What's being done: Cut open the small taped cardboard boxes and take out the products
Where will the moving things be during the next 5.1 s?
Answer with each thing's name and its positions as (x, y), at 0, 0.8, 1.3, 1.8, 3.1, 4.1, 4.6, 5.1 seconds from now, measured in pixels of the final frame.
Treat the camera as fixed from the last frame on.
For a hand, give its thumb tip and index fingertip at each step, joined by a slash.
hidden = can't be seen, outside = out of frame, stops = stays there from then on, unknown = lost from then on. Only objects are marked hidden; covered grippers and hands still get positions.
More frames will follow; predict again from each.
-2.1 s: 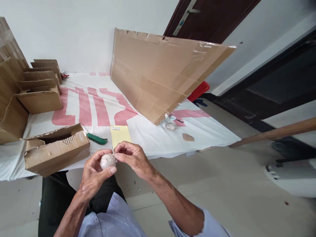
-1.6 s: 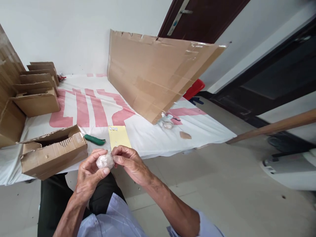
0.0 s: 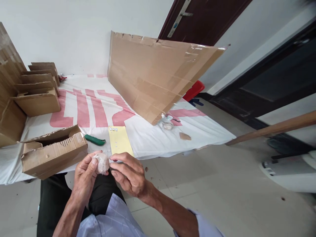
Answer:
crumpled ball of clear tape: (101, 163) (103, 167) (111, 152) (151, 128) (149, 130) stops
small cardboard box with torn flaps: (54, 153) (54, 153) (54, 153) (54, 153) (53, 167) (59, 159) (42, 169) (42, 169)
blue snack packet: hidden hidden hidden hidden (61, 162) (56, 156) (59, 139) (42, 107)
left hand: (99, 159)/(103, 153) (106, 163)/(110, 158) (114, 166)/(111, 142) (14, 168)/(16, 158) (46, 191)/(34, 149) (52, 179)/(43, 141) (53, 151)/(53, 128) (19, 108)/(27, 109)
right hand: (113, 171)/(105, 163) (103, 168)/(92, 161) (116, 148)/(110, 148) (144, 125)/(148, 123) (78, 176)/(80, 182) (67, 143)/(70, 147) (60, 124)/(73, 127) (56, 105)/(63, 108)

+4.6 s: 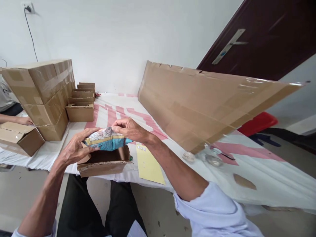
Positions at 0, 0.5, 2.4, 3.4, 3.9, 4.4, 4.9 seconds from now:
small cardboard box with torn flaps: (103, 161) (103, 161) (100, 146) (82, 126) (81, 119) (84, 113) (87, 111)
blue snack packet: (106, 140) (98, 114) hidden hidden hidden hidden hidden
green utility knife: (130, 158) (130, 158) (130, 158) (118, 151) (119, 151) (119, 151) (120, 153)
row of open cardboard boxes: (82, 101) (82, 101) (82, 101) (82, 101) (85, 96) (87, 93) (89, 92)
left hand: (100, 149)/(101, 131) (87, 112)/(86, 113) unknown
right hand: (109, 128)/(115, 133) (110, 114)/(109, 117) (111, 133)/(115, 139) (120, 155)/(119, 150) (123, 157)/(120, 152) stops

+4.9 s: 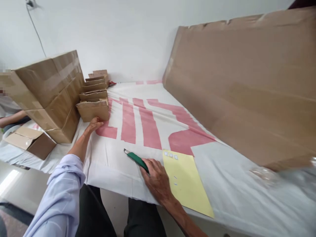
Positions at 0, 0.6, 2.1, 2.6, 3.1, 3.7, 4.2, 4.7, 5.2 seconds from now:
green utility knife: (137, 160) (137, 161) (134, 154) (139, 154) stops
yellow sticker backing sheet: (187, 182) (187, 182) (187, 182) (198, 180) (188, 178) (185, 167) (193, 171) (190, 169) (187, 191)
left hand: (104, 120)/(102, 118) (93, 144)/(95, 137) (75, 172)/(72, 162) unknown
right hand: (141, 165)/(139, 159) (142, 167)/(140, 161) (141, 163)/(139, 156) (162, 171)/(161, 159) (205, 168)/(193, 159) (200, 175)/(191, 165) (214, 187)/(203, 177) (189, 191)/(193, 180) (200, 222)/(205, 209)

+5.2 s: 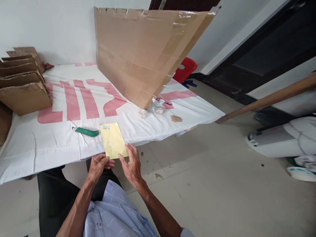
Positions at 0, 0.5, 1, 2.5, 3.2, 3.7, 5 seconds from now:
yellow sticker backing sheet: (113, 140) (105, 165) (92, 188) (86, 194) (86, 194) (87, 182) (121, 136)
left hand: (112, 156)/(111, 159) (89, 171)/(108, 168) (72, 200)/(102, 177) (69, 205)/(95, 178) (70, 200)/(98, 179) (74, 184)/(89, 164) (90, 179)/(90, 170)
right hand: (120, 154)/(123, 146) (113, 172)/(109, 169) (101, 200)/(101, 194) (85, 218)/(82, 221) (85, 216)/(85, 225) (100, 187)/(100, 180) (129, 139)/(132, 145)

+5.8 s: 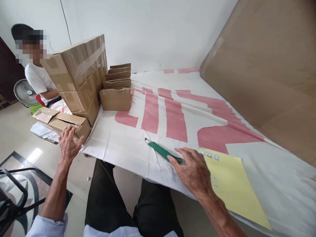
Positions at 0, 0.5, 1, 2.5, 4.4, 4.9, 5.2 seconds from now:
small taped cardboard box: (71, 127) (71, 126) (80, 128) (110, 142) hidden hidden hidden
small white label sticker: hidden hidden hidden (109, 145) (232, 150) (227, 151) (223, 155)
left hand: (83, 137)/(78, 129) (61, 123)/(53, 122) (67, 128)/(60, 126) (121, 162)/(103, 132) unknown
right hand: (170, 155)/(172, 150) (166, 157)/(167, 153) (167, 156)/(167, 152) (172, 149)/(174, 143) (231, 150)/(230, 155) (228, 152)/(226, 158) (243, 151)/(231, 149)

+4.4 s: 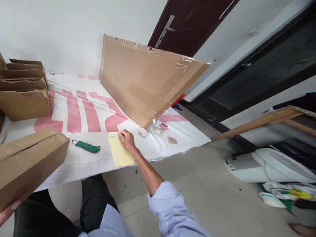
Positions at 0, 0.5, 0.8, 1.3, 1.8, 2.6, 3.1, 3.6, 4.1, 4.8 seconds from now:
green utility knife: (87, 146) (87, 146) (87, 146) (87, 146) (90, 152) (91, 133) (74, 140) (96, 126) (85, 146) (83, 153)
small taped cardboard box: hidden hidden hidden (42, 170) (43, 171) (42, 174) (42, 174) (41, 171) (40, 167) (37, 175)
right hand: (119, 135)/(119, 137) (118, 136)/(119, 140) (122, 134)/(118, 134) (98, 151)/(97, 150) (95, 154)/(94, 154) (92, 137)/(92, 139) (73, 139)/(78, 143) (94, 128)/(96, 129) (79, 146)/(75, 141) (66, 187)/(66, 189)

